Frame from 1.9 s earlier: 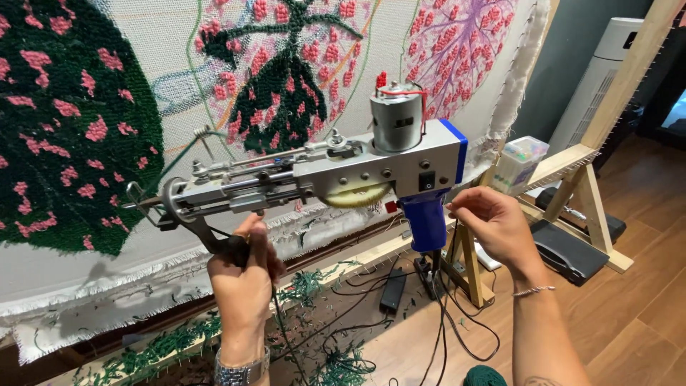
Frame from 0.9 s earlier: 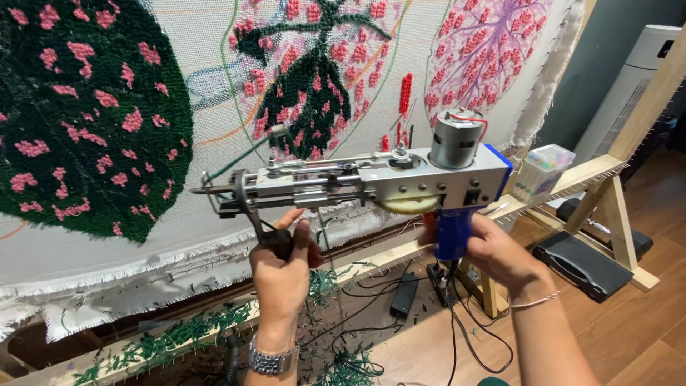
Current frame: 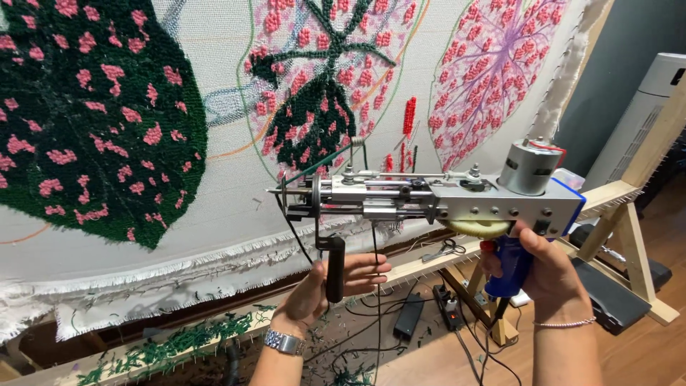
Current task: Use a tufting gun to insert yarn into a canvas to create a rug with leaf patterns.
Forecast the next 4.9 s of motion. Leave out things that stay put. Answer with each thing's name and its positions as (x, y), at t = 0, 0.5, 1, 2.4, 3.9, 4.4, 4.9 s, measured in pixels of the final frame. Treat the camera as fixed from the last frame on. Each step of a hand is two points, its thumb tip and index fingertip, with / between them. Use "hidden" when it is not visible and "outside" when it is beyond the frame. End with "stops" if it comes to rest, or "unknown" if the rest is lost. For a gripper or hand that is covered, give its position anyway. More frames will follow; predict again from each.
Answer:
silver and blue tufting gun: (445, 204) (479, 185) (521, 166) (533, 166) (431, 208) (452, 191) (485, 172)
dark green yarn strand: (316, 166) (351, 127) (396, 87) (410, 81) (313, 162) (338, 135) (375, 103)
left hand: (316, 263)/(378, 256) (311, 240)/(359, 266) (300, 244)/(330, 267) (275, 251)/(300, 275) (353, 218)/(363, 223) (366, 204)/(368, 210) (376, 201)/(374, 223)
right hand: (531, 236)/(497, 226) (558, 223)/(538, 214) (591, 212)/(554, 204) (607, 216)/(580, 216) (486, 262)/(479, 249) (503, 253)/(492, 241) (537, 234)/(518, 219)

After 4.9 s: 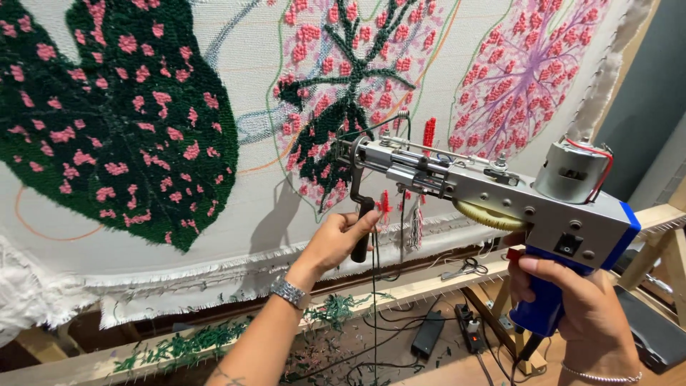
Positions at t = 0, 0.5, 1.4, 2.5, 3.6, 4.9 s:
silver and blue tufting gun: (482, 195) (497, 187) (504, 185) (359, 244) (333, 244) (330, 325)
dark green yarn strand: (377, 125) (345, 215) (330, 347) (330, 347) (352, 323) (278, 230)
left hand: (375, 216)/(376, 237) (352, 199)/(350, 200) (297, 114)/(295, 118) (276, 243)/(279, 268) (251, 245)/(246, 263) (262, 256)/(269, 259)
right hand: (528, 260)/(513, 244) (542, 258)/(527, 240) (548, 258)/(534, 243) (486, 272)/(408, 257) (344, 251)/(342, 248) (287, 211)/(287, 209)

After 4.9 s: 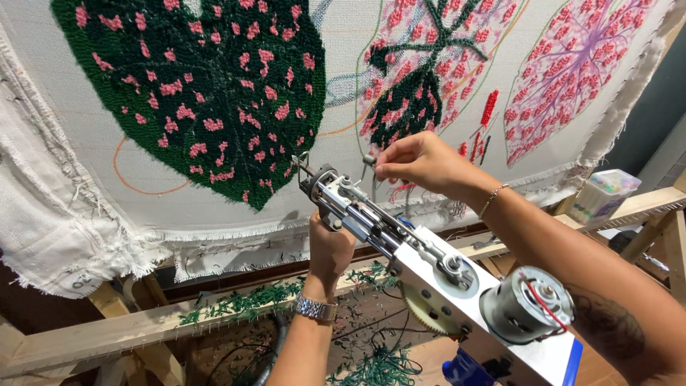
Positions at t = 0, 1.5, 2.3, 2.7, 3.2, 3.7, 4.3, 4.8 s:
silver and blue tufting gun: (429, 273) (429, 248) (400, 210) (413, 228) (417, 242) (418, 253) stops
dark green yarn strand: (375, 188) (518, 184) (517, 193) (470, 177) (456, 187) (472, 163) (505, 173) (438, 206)
left hand: (355, 214)/(361, 216) (332, 208)/(332, 241) (299, 200)/(315, 223) (321, 204)/(328, 229) (325, 217)/(333, 232) (329, 223)/(336, 231) (324, 219)/(332, 226) (321, 215)/(329, 224)
right hand: (382, 171)/(378, 169) (529, 110)/(532, 116) (513, 128)/(501, 129) (447, 113)/(441, 111) (430, 130)/(425, 131) (485, 109)/(487, 105) (508, 94)/(510, 87) (415, 163)/(407, 158)

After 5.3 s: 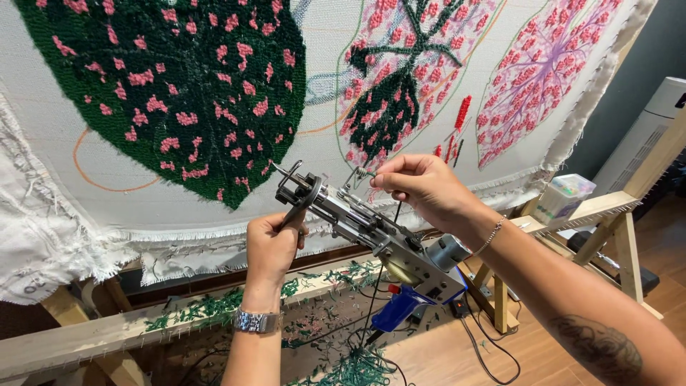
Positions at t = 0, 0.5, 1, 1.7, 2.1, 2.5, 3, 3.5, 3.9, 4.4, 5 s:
silver and blue tufting gun: (394, 251) (396, 257) (389, 261) (396, 329) (379, 335) (375, 334) (378, 336) (383, 338) (383, 340) (384, 342) (389, 341)
dark green yarn strand: (398, 211) (396, 213) (400, 221) (388, 230) (393, 267) (385, 259) (391, 263) (398, 267) (398, 266) stops
wire threader with red and white tassel: (447, 198) (447, 198) (447, 198) (447, 198) (447, 198) (450, 180) (452, 169) (337, 197) (331, 205) (258, 193) (273, 198)
left hand: (301, 215)/(307, 231) (304, 217)/(309, 231) (303, 226)/(308, 238) (353, 245)/(349, 221) (348, 255)/(343, 198) (349, 248)/(354, 209) (351, 246)/(357, 211) (343, 250)/(356, 209) (345, 249)/(358, 207) (348, 250)/(359, 210) (353, 253)/(356, 212)
right hand: (381, 179)/(381, 179) (376, 181)/(374, 176) (367, 193)/(361, 177) (332, 166)/(327, 165) (332, 183)/(330, 184) (392, 146)/(390, 149) (472, 106)/(474, 108) (355, 216)/(349, 207) (360, 219)/(354, 215) (355, 197)/(338, 202) (349, 197)/(335, 191)

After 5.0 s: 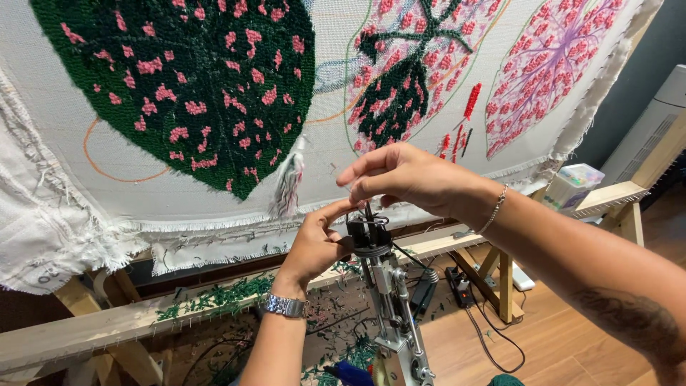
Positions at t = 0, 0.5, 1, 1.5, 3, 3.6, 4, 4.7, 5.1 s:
dark green yarn strand: (407, 254) (407, 247) (409, 248) (403, 236) (401, 226) (398, 223) (391, 222) (389, 221) (406, 245)
wire threader with red and white tassel: (289, 180) (300, 203) (285, 227) (291, 223) (309, 234) (298, 228) (294, 230) (290, 224) (289, 221)
left hand: (359, 243)/(361, 203) (361, 239)/(355, 200) (353, 239)/(359, 197) (355, 236)/(348, 194) (345, 233)/(341, 184) (343, 232)/(338, 187) (340, 236)/(338, 188) (346, 235)/(338, 186) (348, 239)/(342, 187)
right hand: (356, 187)/(342, 181) (380, 205)/(355, 206) (383, 227)/(355, 210) (401, 223)/(382, 206) (427, 224)/(433, 228) (400, 217)/(399, 228) (390, 220)/(390, 226) (391, 221)/(390, 229) (382, 228)/(379, 221)

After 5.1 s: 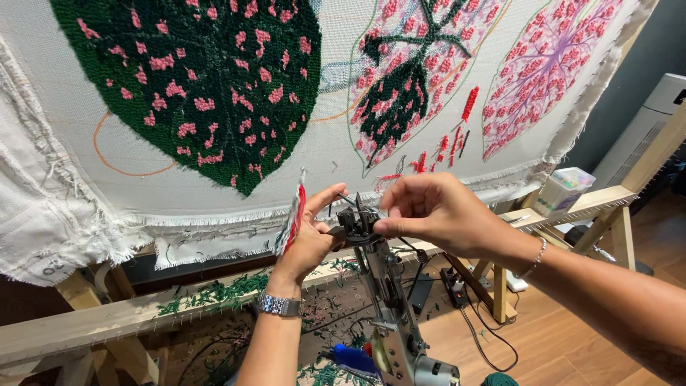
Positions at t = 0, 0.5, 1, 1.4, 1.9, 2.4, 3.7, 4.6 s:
silver and blue tufting gun: (389, 324) (391, 338) (386, 340) (387, 337) (379, 336) (376, 339) (373, 332) (378, 329)
dark green yarn strand: (405, 242) (411, 260) (402, 255) (393, 200) (391, 232) (385, 242) (393, 259) (397, 262)
wire threader with red and white tassel: (293, 217) (295, 224) (326, 176) (428, 195) (421, 296) (406, 295) (459, 204) (418, 176)
left hand: (348, 236)/(342, 185) (359, 233)/(363, 197) (356, 242)/(350, 178) (360, 243)/(358, 190) (355, 244)/(367, 198) (350, 251)/(374, 212) (335, 250)/(365, 206) (340, 250)/(369, 209)
right hand: (383, 223)/(380, 217) (380, 250)/(344, 211) (357, 171)/(340, 174) (438, 179)/(431, 176) (414, 224)/(405, 225) (387, 219)/(386, 235) (468, 130)/(464, 129) (468, 111)/(462, 115)

